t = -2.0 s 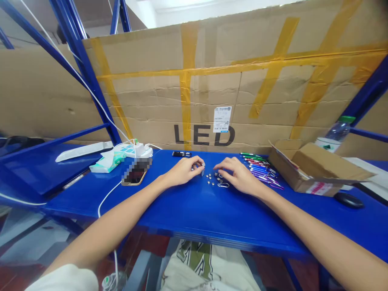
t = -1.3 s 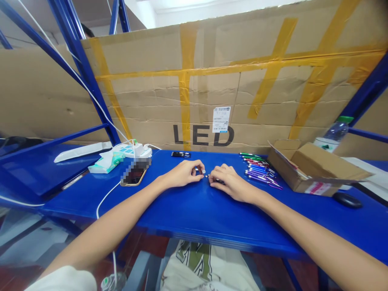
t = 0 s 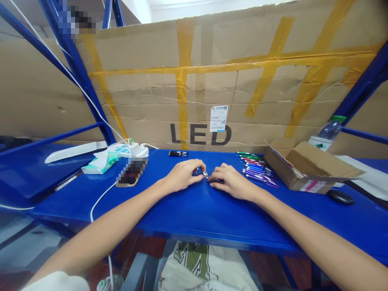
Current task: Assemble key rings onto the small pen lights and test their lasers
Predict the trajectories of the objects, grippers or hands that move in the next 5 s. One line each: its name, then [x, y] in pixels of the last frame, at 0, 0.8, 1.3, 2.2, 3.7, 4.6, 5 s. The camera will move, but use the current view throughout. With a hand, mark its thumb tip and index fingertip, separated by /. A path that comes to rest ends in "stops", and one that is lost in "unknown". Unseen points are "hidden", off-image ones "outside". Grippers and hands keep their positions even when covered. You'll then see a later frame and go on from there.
left hand: [204, 175]/[204, 173] [209, 181]/[207, 177] [207, 178]/[206, 175] [202, 171]/[203, 168] [208, 180]/[207, 176] [206, 168]/[210, 168] [210, 170]/[211, 176]
right hand: [211, 183]/[209, 184] [212, 175]/[207, 177] [215, 178]/[217, 178] [215, 175]/[212, 176] [210, 173]/[210, 176] [217, 167]/[219, 170] [214, 168]/[215, 172]

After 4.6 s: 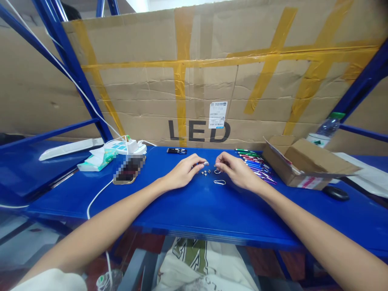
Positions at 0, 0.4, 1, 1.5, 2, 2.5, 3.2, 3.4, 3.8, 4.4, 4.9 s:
silver pen light: [202, 165] [206, 168] [204, 168] [204, 169] [202, 174] [202, 170] [202, 171] [203, 170] [205, 164] stops
left hand: [204, 165]/[208, 165] [208, 167]/[210, 173] [208, 170]/[207, 171] [207, 168]/[206, 168] [206, 177]/[206, 174] [205, 172]/[204, 172] [208, 172]/[205, 173] [209, 172]/[206, 173] [203, 167]/[203, 166] [204, 167]/[201, 165] [203, 164]/[201, 170]
right hand: [216, 164]/[217, 167] [213, 165]/[214, 169] [211, 168]/[211, 172] [214, 160]/[216, 168] [212, 172]/[206, 172] [210, 171]/[208, 173] [209, 171]/[212, 178] [209, 169]/[213, 177] [214, 163]/[218, 171] [213, 165]/[213, 170] [212, 165]/[211, 167]

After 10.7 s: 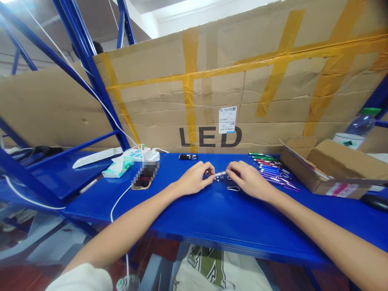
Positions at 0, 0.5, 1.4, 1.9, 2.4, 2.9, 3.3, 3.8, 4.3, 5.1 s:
silver pen light: [219, 174] [219, 174] [218, 176] [217, 176] [218, 175] [211, 171] [212, 168] [210, 165] [211, 164] [213, 168]
metal carabiner key ring: [233, 188] [233, 188] [233, 188] [233, 188] [233, 188] [233, 188] [233, 188] [230, 187] [230, 180] [231, 175]
left hand: [215, 177]/[213, 175] [217, 177]/[215, 175] [219, 178]/[216, 177] [218, 178]/[216, 177] [217, 177]/[216, 175] [212, 172]/[209, 173] [211, 170]/[211, 170] [212, 169]/[211, 166] [213, 169]/[212, 166] [213, 172]/[213, 169]
right hand: [227, 170]/[229, 176] [226, 170]/[229, 177] [225, 174]/[227, 180] [225, 173]/[227, 180] [225, 171]/[227, 179] [227, 175]/[220, 173] [226, 179]/[226, 182] [229, 188]/[234, 189] [231, 185]/[237, 188] [232, 171]/[235, 174]

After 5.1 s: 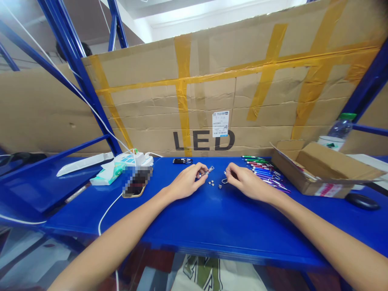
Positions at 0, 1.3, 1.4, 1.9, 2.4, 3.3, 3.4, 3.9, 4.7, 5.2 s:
right hand: [226, 175]/[229, 178] [224, 172]/[229, 178] [224, 172]/[229, 178] [222, 173]/[226, 173] [223, 171]/[223, 172] [224, 169]/[222, 171] [223, 170]/[223, 172] [222, 169]/[226, 171] [220, 174]/[219, 169] [219, 177]/[217, 173]

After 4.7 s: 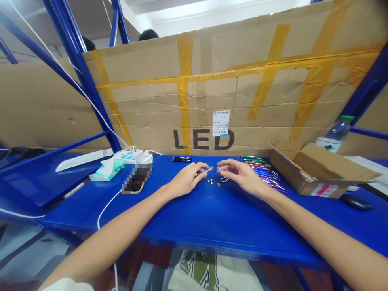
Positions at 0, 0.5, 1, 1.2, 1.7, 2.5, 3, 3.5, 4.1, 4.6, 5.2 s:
silver pen light: [206, 171] [206, 172] [203, 172] [207, 173] [209, 177] [211, 178] [210, 174] [208, 190] [209, 194] stops
metal carabiner key ring: [224, 177] [222, 177] [223, 177] [222, 176] [219, 178] [218, 179] [218, 178] [218, 198] [223, 195] stops
left hand: [207, 174]/[209, 170] [208, 176]/[210, 172] [210, 175]/[208, 169] [211, 178]/[211, 173] [212, 181]/[213, 178] [213, 182]/[212, 179] [210, 177]/[210, 173] [213, 195]/[214, 193] [200, 175]/[200, 174] [204, 177]/[206, 174] [209, 181]/[210, 178]
right hand: [219, 173]/[218, 167] [218, 176]/[216, 171] [220, 173]/[218, 174] [220, 173]/[220, 179] [217, 178]/[218, 184] [216, 176]/[213, 181] [217, 177]/[217, 185] [221, 175]/[220, 179] [213, 183]/[210, 185] [216, 181]/[210, 179] [217, 173]/[216, 175]

